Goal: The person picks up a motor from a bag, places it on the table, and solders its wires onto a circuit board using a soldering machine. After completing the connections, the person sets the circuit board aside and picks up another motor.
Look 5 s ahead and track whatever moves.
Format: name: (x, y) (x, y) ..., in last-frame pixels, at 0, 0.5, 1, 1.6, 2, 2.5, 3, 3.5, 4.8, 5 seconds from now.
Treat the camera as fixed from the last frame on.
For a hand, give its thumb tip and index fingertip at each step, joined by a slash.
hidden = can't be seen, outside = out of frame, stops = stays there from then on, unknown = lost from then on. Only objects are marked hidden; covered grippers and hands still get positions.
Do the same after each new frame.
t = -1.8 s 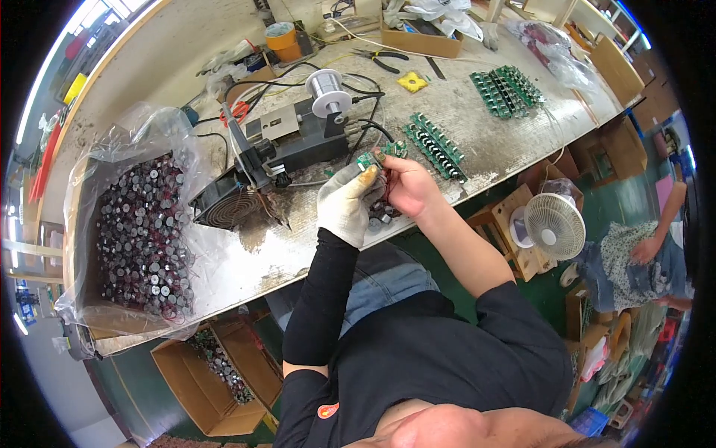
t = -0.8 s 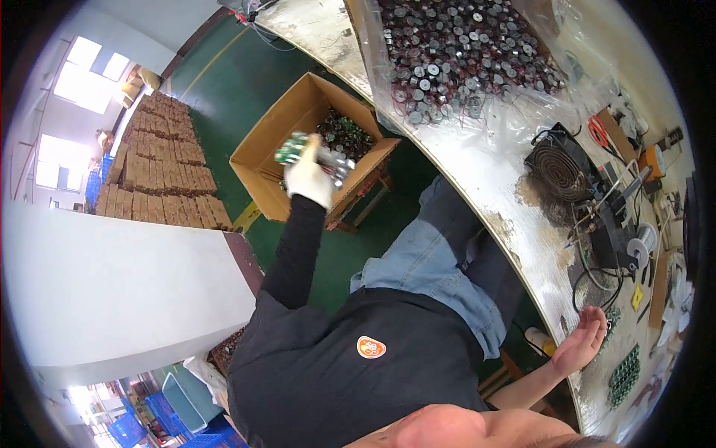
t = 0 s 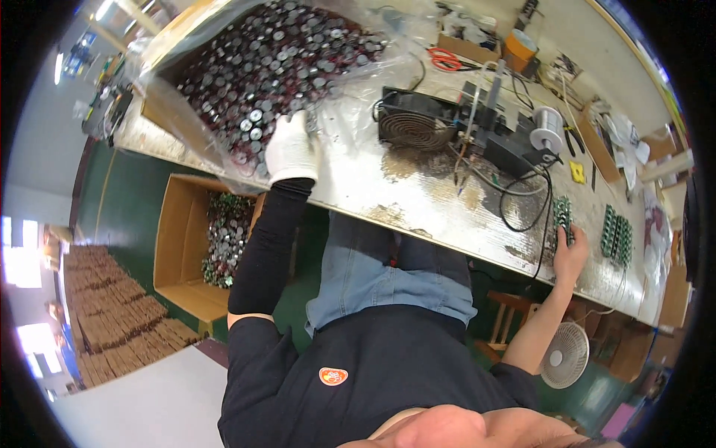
green circuit board strip: (560, 220) (560, 220) (558, 226) (544, 245) (516, 269) (506, 244) (496, 236) (478, 241) (450, 236) (449, 237)
small round motor with wires: hidden hidden (303, 156) (329, 164) hidden hidden hidden hidden hidden hidden
left hand: (312, 136)/(304, 118) (309, 131)/(296, 120) (301, 150)/(312, 150) (348, 165)/(344, 162) (361, 172)/(355, 159) (357, 174)/(357, 171) (361, 164)/(360, 163) (383, 182)/(384, 174) (439, 207)/(438, 213) (438, 208)/(436, 214)
right hand: (564, 228)/(571, 226) (578, 230)/(588, 228) (556, 230)/(561, 222) (544, 230)/(554, 222) (520, 257)/(521, 250) (506, 231)/(504, 223) (498, 222)/(495, 216) (483, 230)/(482, 220) (455, 232)/(454, 218) (454, 232)/(454, 219)

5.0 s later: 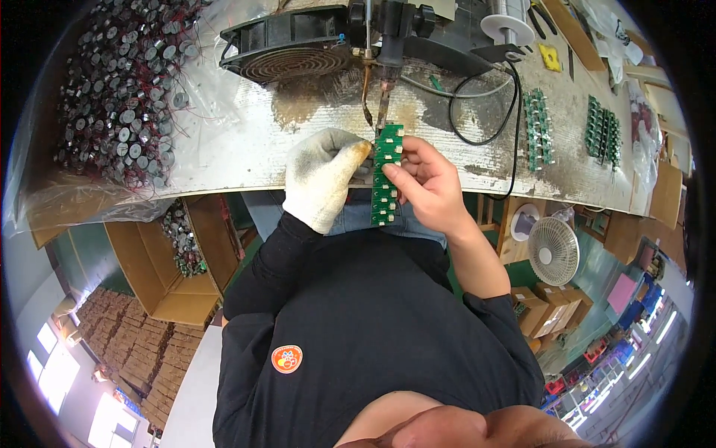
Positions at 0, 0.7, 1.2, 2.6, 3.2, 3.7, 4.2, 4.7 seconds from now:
green circuit board strip: (387, 175) (389, 176) (387, 178) (388, 178) (408, 154) (407, 147) (397, 159) (396, 157)
small round motor with wires: hidden hidden hidden hidden hidden hidden (220, 126) (243, 140)
left hand: (361, 145)/(362, 148) (363, 142)/(366, 147) (362, 145)/(367, 149) (357, 155)/(344, 138) (187, 136)/(173, 129) (193, 102)/(188, 95) (210, 127)/(211, 118) (233, 143)/(233, 120)
right hand: (390, 171)/(387, 150) (391, 172)/(388, 151) (391, 175)/(387, 154) (389, 173)/(388, 152) (408, 150)/(410, 123) (406, 144)/(409, 119) (398, 155)/(395, 129) (396, 153)/(390, 128)

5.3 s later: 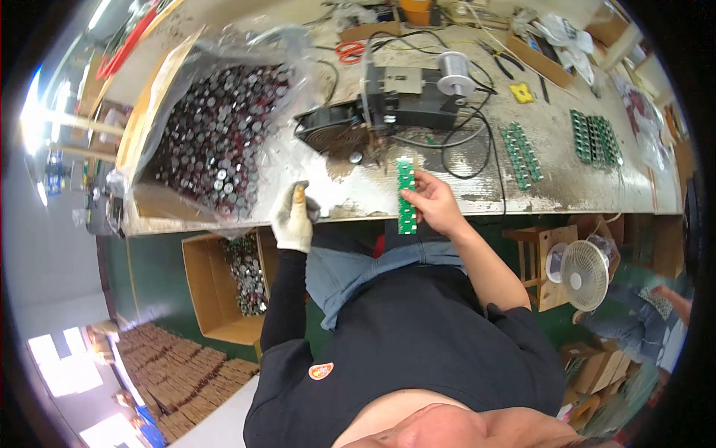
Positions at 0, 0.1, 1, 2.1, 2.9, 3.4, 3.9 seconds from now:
small round motor with wires: (327, 201) (330, 204) (351, 190) hidden (356, 180) (359, 181) (353, 175)
left hand: (300, 187)/(308, 185) (309, 188)/(317, 182) (380, 195)/(382, 199) (384, 190)/(384, 196) (379, 190)/(384, 193) (379, 188)/(385, 192) (383, 187)/(384, 184)
right hand: (404, 192)/(402, 178) (408, 191)/(406, 175) (405, 206)/(404, 182) (403, 209)/(402, 179) stops

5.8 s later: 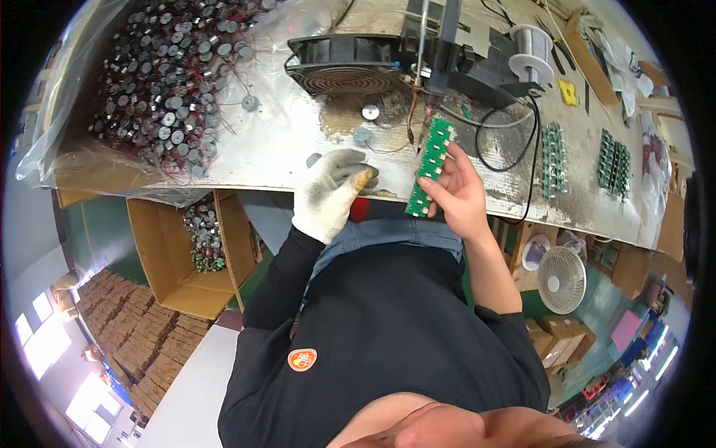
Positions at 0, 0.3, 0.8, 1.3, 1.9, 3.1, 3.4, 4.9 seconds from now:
green circuit board strip: (431, 167) (428, 170) (421, 176) (421, 168) (421, 168) (417, 172) (429, 165) (419, 163)
small round motor with wires: (314, 160) (326, 162) (351, 157) hidden hidden hidden (351, 133) (351, 133)
left hand: (363, 173)/(362, 164) (378, 173)/(378, 169) (399, 170)/(401, 172) (399, 163)/(400, 167) (398, 163)/(400, 166) (386, 171)/(376, 158) (280, 131)/(266, 121) (385, 169)/(381, 169)
right hand: (425, 181)/(438, 141) (424, 187)/(440, 144) (417, 197)/(430, 148) (416, 189)/(429, 143) (415, 188)/(430, 142) (411, 192)/(428, 146) (421, 188)/(440, 140) (410, 198)/(434, 140)

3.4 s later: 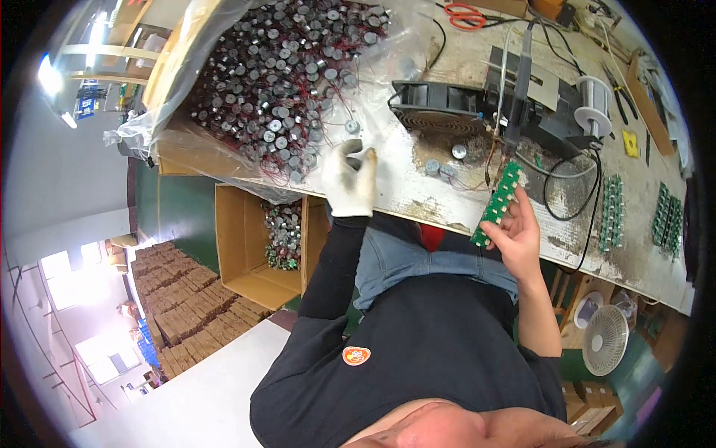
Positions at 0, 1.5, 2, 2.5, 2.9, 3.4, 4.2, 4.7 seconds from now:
left hand: (369, 155)/(358, 145) (458, 203)/(455, 202) (467, 197)/(464, 197) (468, 195)/(463, 195) (467, 198)/(461, 198) (469, 200)/(464, 198) (466, 202)/(459, 198) (320, 132)/(309, 124)

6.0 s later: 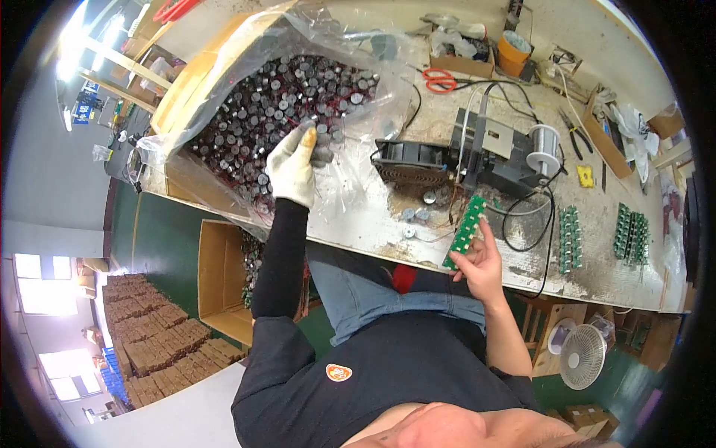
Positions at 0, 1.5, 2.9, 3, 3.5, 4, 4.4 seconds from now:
left hand: (309, 131)/(312, 125) (434, 239)/(433, 240) (435, 238)/(434, 237) (435, 236)/(434, 235) (436, 237)/(434, 236) stops

